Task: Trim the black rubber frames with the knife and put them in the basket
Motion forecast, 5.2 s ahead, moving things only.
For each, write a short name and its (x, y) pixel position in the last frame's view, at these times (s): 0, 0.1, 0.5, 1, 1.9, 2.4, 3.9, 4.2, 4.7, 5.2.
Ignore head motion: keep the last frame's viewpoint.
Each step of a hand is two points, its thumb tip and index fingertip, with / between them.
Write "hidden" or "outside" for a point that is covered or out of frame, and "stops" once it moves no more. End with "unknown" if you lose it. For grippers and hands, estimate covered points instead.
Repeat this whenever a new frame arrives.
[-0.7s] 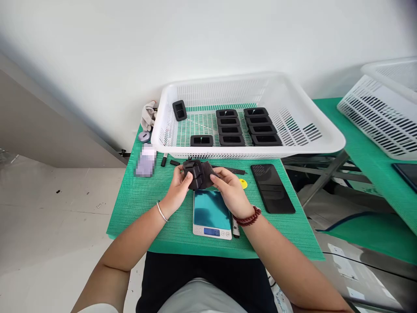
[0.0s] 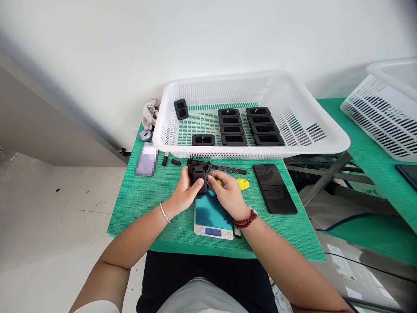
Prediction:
left hand: (202, 178)/(198, 170) (204, 178)/(200, 169) (200, 175)/(198, 171) (204, 178)/(201, 172) (202, 178)/(199, 173) (199, 176)/(197, 174) (202, 180)/(198, 178) (206, 186)/(202, 180) (200, 180)/(199, 175) (198, 179)/(200, 178)
right hand: (207, 176)/(206, 181) (208, 174)/(207, 179) (209, 175)/(213, 183) (212, 174)/(210, 180) (209, 176)/(210, 182) (208, 177)/(205, 180) (209, 182)/(208, 185) (213, 178)/(214, 186) (213, 178)/(211, 181) (212, 181)/(209, 181)

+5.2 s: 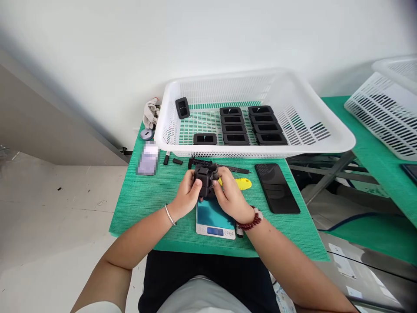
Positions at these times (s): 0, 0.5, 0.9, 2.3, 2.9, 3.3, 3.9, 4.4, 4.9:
dark folded sandpaper piece: (215, 173) (217, 171) (214, 172) (217, 170) (231, 164) (220, 167) (213, 173) stops
left hand: (201, 178)/(202, 178) (210, 187)/(204, 178) (201, 179)/(202, 178) (208, 187)/(207, 176) (203, 181)/(200, 171) (192, 172)/(197, 170) (196, 174)/(200, 171) (209, 185)/(204, 174) (200, 179)/(198, 168)
right hand: (215, 180)/(211, 180) (219, 175)/(215, 181) (214, 178)/(212, 182) (219, 174)/(217, 182) (232, 165)/(231, 177) (226, 167)/(224, 177) (211, 179)/(213, 184) (215, 181)/(220, 188) (216, 176)/(215, 184)

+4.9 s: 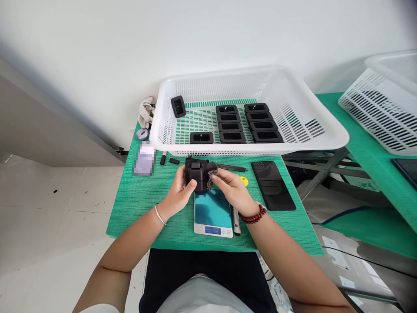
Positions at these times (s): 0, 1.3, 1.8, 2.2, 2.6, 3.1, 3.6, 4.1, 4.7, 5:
black rubber frame: (197, 175) (200, 178) (197, 176) (200, 182) (199, 182) (198, 182) (200, 185) stops
dark folded sandpaper piece: (210, 172) (213, 174) (218, 168) (218, 169) (213, 174) (211, 177) (213, 180) (211, 180) stops
left hand: (195, 179)/(194, 168) (204, 184)/(199, 173) (197, 180)/(197, 168) (205, 191)/(199, 177) (206, 189)/(199, 176) (203, 186)/(200, 175) (203, 188)/(200, 180) (199, 181)/(194, 177) (198, 185)/(194, 178) (200, 188)/(195, 179)
right hand: (212, 175)/(211, 183) (212, 179)/(218, 189) (220, 167)/(214, 173) (220, 172)/(214, 171) (215, 175)/(216, 182) (215, 177)/(217, 186) (213, 175)/(215, 185) (215, 180)/(210, 183) (213, 178)/(211, 185) (212, 178)/(213, 186)

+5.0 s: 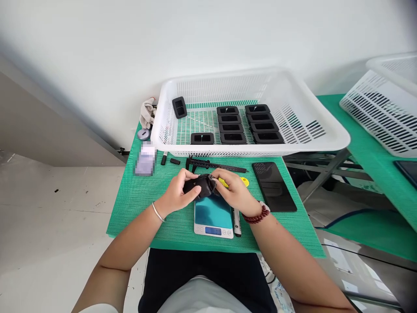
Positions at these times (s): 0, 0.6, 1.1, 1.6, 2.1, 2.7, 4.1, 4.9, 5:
dark folded sandpaper piece: (212, 183) (211, 181) (218, 173) (212, 180) (216, 174) (214, 183) (211, 181) stops
left hand: (201, 189)/(196, 179) (200, 186)/(195, 179) (195, 183)/(190, 175) (202, 193)/(190, 171) (198, 187)/(196, 172) (201, 189)/(201, 176) (201, 191)/(205, 179) (204, 186)/(205, 174) (203, 186)/(205, 175)
right hand: (212, 178)/(213, 186) (213, 177)/(213, 185) (222, 168)/(216, 176) (212, 178)/(210, 180) (219, 171)/(215, 176) (213, 176)/(213, 187) (210, 183)/(209, 187) (211, 177)/(213, 187) (210, 178)/(213, 188)

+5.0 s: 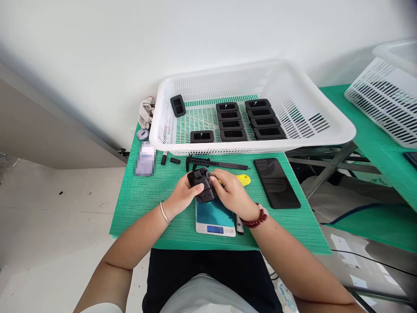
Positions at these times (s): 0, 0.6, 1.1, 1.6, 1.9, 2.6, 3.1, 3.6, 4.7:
black rubber frame: (201, 184) (199, 183) (198, 183) (200, 180) (199, 183) (197, 186) (197, 189) (188, 182) (193, 188)
dark folded sandpaper piece: (210, 177) (214, 178) (211, 179) (216, 172) (217, 172) (212, 187) (210, 186) (216, 179) (208, 190)
left hand: (203, 185)/(205, 174) (199, 184)/(202, 174) (201, 184)/(201, 173) (204, 182)/(200, 173) (207, 191)/(203, 179) (206, 195)/(199, 183) (204, 194)/(193, 184) (193, 187)/(181, 178) (202, 197)/(192, 186)
right hand: (210, 177)/(213, 186) (215, 171)/(219, 184) (209, 179)/(213, 184) (217, 172)/(216, 176) (217, 170)/(216, 177) (211, 182)/(214, 189) (211, 182)/(211, 188) (215, 174)/(218, 183) (208, 186)/(212, 193)

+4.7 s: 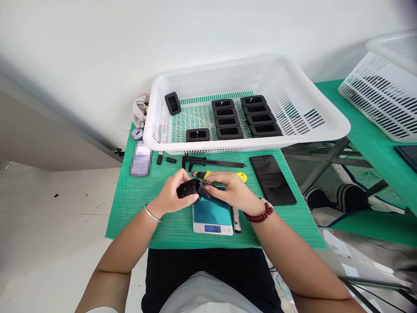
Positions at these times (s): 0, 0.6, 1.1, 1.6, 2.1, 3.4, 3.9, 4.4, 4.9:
black rubber frame: (189, 189) (192, 189) (187, 182) (184, 174) (179, 170) (189, 182) (185, 172) stops
dark folded sandpaper piece: (205, 190) (211, 186) (227, 164) stops
white marker pen: (236, 218) (236, 218) (236, 218) (236, 218) (255, 253) (244, 234) (232, 213) (239, 218) (235, 210)
left hand: (198, 198)/(188, 187) (201, 197)/(189, 187) (193, 187)/(187, 176) (185, 176)/(181, 169) (175, 169)/(174, 162) (187, 188)/(182, 176) (182, 177)/(180, 166) (184, 179)/(182, 164) (186, 181)/(181, 167)
right hand: (205, 186)/(208, 193) (206, 184)/(205, 190) (226, 163)/(224, 162) (233, 202)/(231, 202) (248, 220)/(237, 212) (225, 191)/(229, 186) (212, 190)/(204, 177) (217, 186)/(213, 181) (217, 183)/(215, 179)

